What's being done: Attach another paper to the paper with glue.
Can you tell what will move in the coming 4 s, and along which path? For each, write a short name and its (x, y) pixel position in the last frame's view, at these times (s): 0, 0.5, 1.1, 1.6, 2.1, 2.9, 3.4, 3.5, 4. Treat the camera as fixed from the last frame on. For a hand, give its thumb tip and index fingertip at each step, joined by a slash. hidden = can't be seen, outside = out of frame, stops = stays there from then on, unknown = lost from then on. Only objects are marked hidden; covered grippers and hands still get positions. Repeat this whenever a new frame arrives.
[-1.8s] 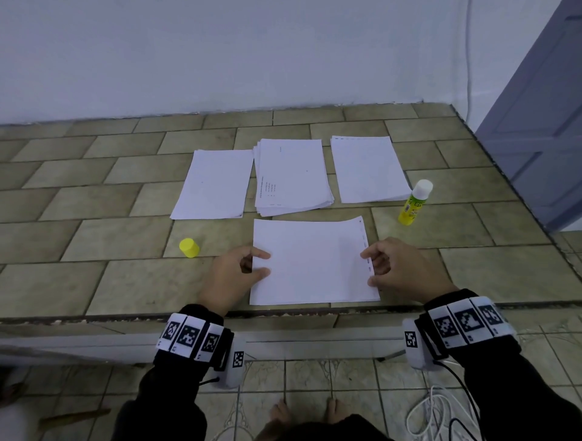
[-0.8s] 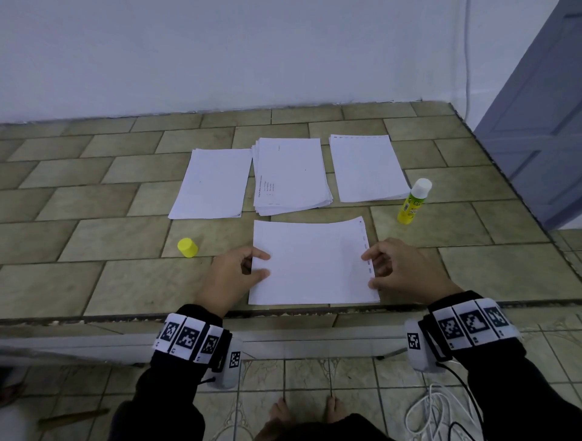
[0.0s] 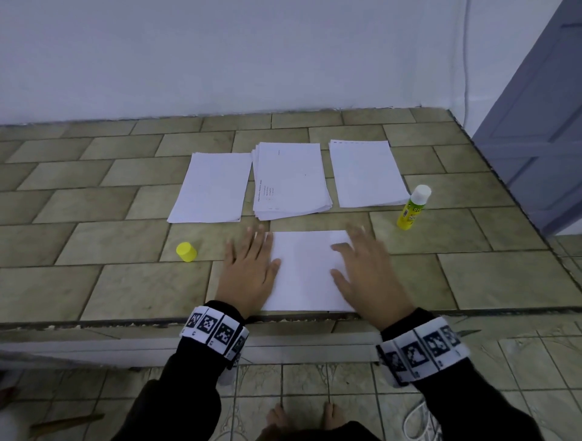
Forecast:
white paper sheet: (311, 270) (311, 269) (311, 269) (312, 267) (311, 269) (310, 268) (319, 256) (319, 213) (292, 172)
left hand: (277, 258)/(269, 232) (275, 258)/(268, 234) (274, 258)/(267, 236) (274, 258)/(266, 235) (275, 258)/(266, 236) (277, 255)/(263, 229) (277, 254)/(256, 219) (277, 254)/(255, 218) (278, 255)/(265, 231)
right hand: (330, 265)/(331, 245) (301, 261)/(316, 243) (274, 273)/(282, 249) (363, 253)/(373, 227) (316, 262)/(325, 233) (349, 233)/(346, 224) (364, 210)/(355, 214) (376, 184)/(366, 183) (318, 186)/(321, 180)

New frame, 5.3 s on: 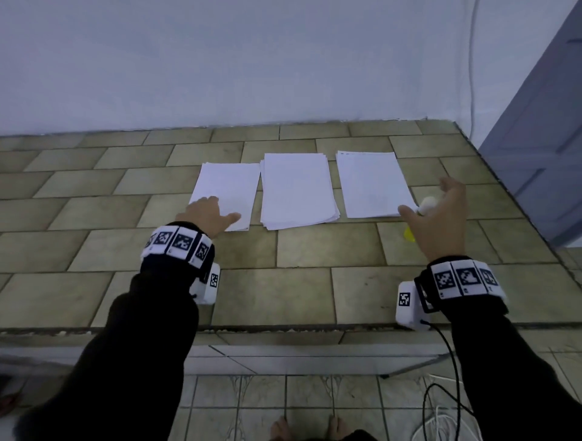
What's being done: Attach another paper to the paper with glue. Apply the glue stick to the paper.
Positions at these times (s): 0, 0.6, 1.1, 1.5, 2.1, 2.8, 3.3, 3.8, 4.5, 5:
yellow glue stick: (418, 219) (420, 218) (418, 218) (415, 220) (380, 228) (284, 230) (278, 227) (364, 227) (273, 248) (300, 252)
white paper sheet with perforated edge: (225, 193) (224, 194) (221, 158) (322, 227) (322, 276) (315, 276) stops
left hand: (237, 214)/(212, 201) (233, 213)/(220, 205) (208, 165)/(199, 183) (299, 267)/(302, 247) (278, 282)/(278, 250) (286, 276)/(266, 243) (287, 278)/(266, 242) (287, 279)/(265, 243) (292, 280)/(270, 242) (291, 284)/(269, 243)
right hand: (400, 205)/(439, 181) (405, 217)/(419, 211) (410, 217)/(420, 208) (409, 227)/(418, 211) (375, 233)/(386, 214) (282, 235)/(290, 231) (279, 231)/(286, 224) (365, 228)/(372, 223) (272, 254)/(279, 251) (301, 256)/(307, 251)

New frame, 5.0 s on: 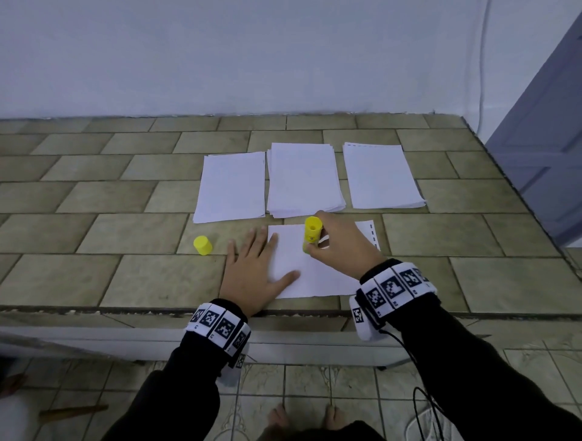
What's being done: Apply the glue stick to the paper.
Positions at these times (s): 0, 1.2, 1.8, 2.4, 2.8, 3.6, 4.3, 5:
yellow glue stick: (312, 233) (282, 269) (370, 267) (356, 259) (282, 271) (297, 216) (332, 263) (343, 224)
left hand: (297, 270)/(275, 231) (281, 261)/(281, 234) (274, 258)/(278, 232) (274, 257)/(275, 233) (277, 259)/(275, 233) (271, 256)/(275, 233) (297, 269)/(274, 232) (295, 270)/(271, 232)
right hand: (308, 243)/(314, 239) (276, 278)/(274, 265) (366, 276)/(365, 272) (350, 269)/(348, 252) (279, 281)/(276, 269) (295, 224)/(300, 215) (328, 272)/(323, 262) (341, 234)/(345, 231)

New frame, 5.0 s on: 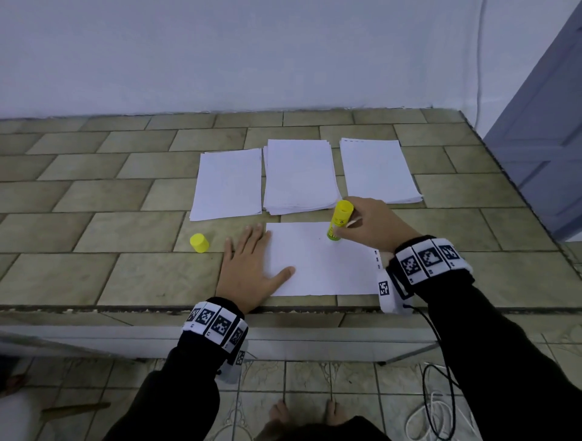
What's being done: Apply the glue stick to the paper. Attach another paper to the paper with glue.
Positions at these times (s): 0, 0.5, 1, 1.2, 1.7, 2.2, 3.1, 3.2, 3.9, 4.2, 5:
yellow glue stick: (339, 220) (365, 258) (362, 217) (357, 204) (378, 226) (411, 202) stops
white paper sheet: (378, 170) (378, 170) (378, 170) (378, 170) (378, 170) (378, 170) (378, 170) (376, 168) (334, 139) (300, 217) (316, 247)
left hand: (291, 266)/(268, 229) (286, 264)/(263, 228) (286, 264)/(263, 228) (286, 264)/(263, 228) (286, 264)/(263, 227) (286, 264)/(264, 228) (281, 260)/(263, 227) (280, 260)/(263, 227) (275, 249)/(259, 221) (231, 220)/(245, 213) (268, 246)/(276, 236)
right hand: (337, 231)/(341, 227) (361, 270)/(352, 259) (359, 229)/(355, 221) (356, 214)/(356, 209) (382, 231)/(379, 222) (404, 210)/(420, 197) (357, 192)/(369, 187) (359, 193)/(368, 191) (349, 163)/(353, 153) (342, 229)/(336, 213) (366, 254)/(362, 244)

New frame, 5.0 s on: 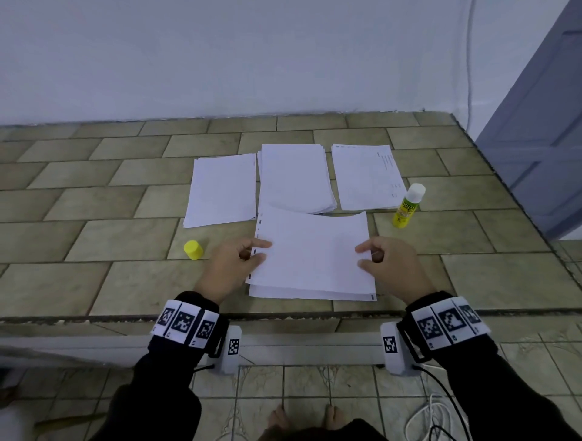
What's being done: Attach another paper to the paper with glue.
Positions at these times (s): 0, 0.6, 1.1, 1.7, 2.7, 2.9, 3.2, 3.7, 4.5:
white paper sheet: (311, 253) (313, 259) (313, 259) (313, 261) (311, 267) stops
left hand: (263, 252)/(271, 242) (267, 266)/(269, 251) (266, 270)/(267, 253) (267, 272)/(268, 256) (276, 260)/(267, 241) stops
right hand: (361, 258)/(357, 249) (365, 273)/(357, 258) (364, 273)/(358, 257) (366, 272)/(357, 258) (309, 257)/(320, 231) (347, 250)/(359, 226) (293, 268)/(304, 236) (342, 258)/(356, 230) (337, 258)/(351, 231)

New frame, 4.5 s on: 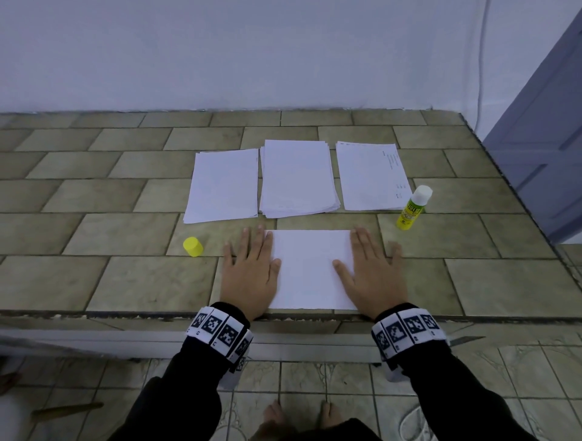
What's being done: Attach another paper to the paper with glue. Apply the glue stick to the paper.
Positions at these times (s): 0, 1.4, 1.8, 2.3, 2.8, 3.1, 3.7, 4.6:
white paper sheet: (313, 269) (325, 242) (302, 159) (298, 176) stops
white paper sheet with perforated edge: (223, 185) (223, 185) (223, 185) (223, 185) (223, 185) (223, 185) (223, 183) (317, 214)
left hand: (276, 258)/(269, 235) (285, 257)/(265, 225) (285, 258)/(265, 226) (286, 258)/(266, 229) (269, 239)/(261, 220) (244, 192)/(228, 182) (245, 206)/(232, 197) (301, 260)/(304, 232)
right hand: (339, 260)/(353, 232) (373, 202)/(363, 204) (345, 181)/(347, 174) (321, 200)/(329, 189) (329, 178)/(336, 168) (386, 179)/(413, 152) (404, 206)/(415, 205) (396, 215)/(407, 201)

